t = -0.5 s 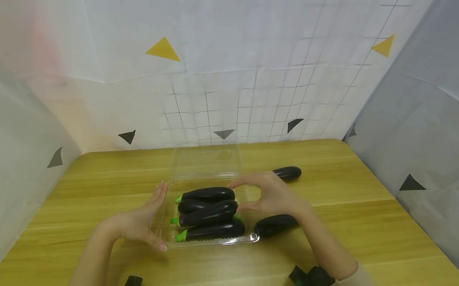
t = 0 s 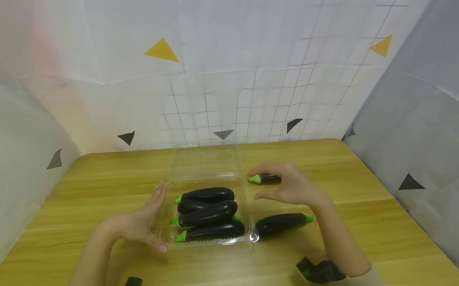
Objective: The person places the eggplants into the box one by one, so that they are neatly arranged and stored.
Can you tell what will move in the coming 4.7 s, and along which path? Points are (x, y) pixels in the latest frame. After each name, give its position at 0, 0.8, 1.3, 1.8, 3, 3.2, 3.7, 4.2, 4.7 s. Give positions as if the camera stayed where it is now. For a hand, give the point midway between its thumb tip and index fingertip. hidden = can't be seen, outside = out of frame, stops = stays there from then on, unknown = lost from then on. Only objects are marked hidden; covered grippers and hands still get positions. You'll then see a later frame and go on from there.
dark purple eggplant with green stem: (273, 177) (273, 177) (273, 177) (277, 175) (276, 174) (275, 171) (270, 167) (256, 168) (246, 174)
right hand: (256, 189) (278, 174) (280, 172) (285, 172) (287, 174) (285, 173) (281, 170) (268, 172) (259, 178)

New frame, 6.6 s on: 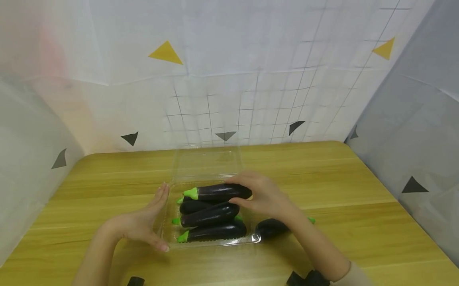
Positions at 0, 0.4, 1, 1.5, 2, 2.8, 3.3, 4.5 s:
right hand: (232, 193) (227, 193) (231, 188) (232, 197) (237, 199) (250, 198) (259, 198) (268, 206)

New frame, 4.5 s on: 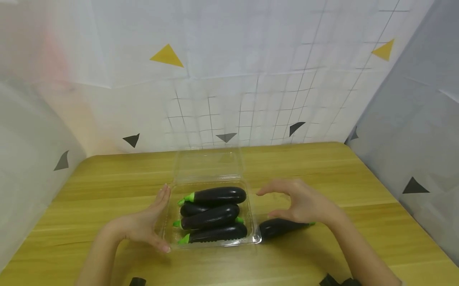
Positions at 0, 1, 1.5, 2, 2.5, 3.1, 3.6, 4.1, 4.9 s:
dark purple eggplant with green stem: (285, 226) (285, 226) (285, 224) (286, 220) (289, 213) (287, 211) (280, 211) (255, 212) (227, 211)
right hand: (268, 207) (288, 217) (288, 223) (291, 219) (296, 213) (296, 212) (290, 211) (267, 213) (239, 211)

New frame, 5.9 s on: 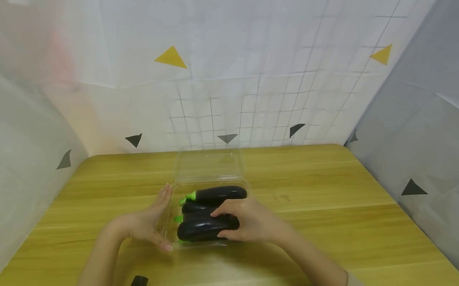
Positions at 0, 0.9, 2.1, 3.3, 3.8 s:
left hand: (176, 213) (176, 213) (176, 213) (172, 182) (177, 178)
right hand: (220, 228) (231, 207) (228, 186) (233, 172) (236, 170)

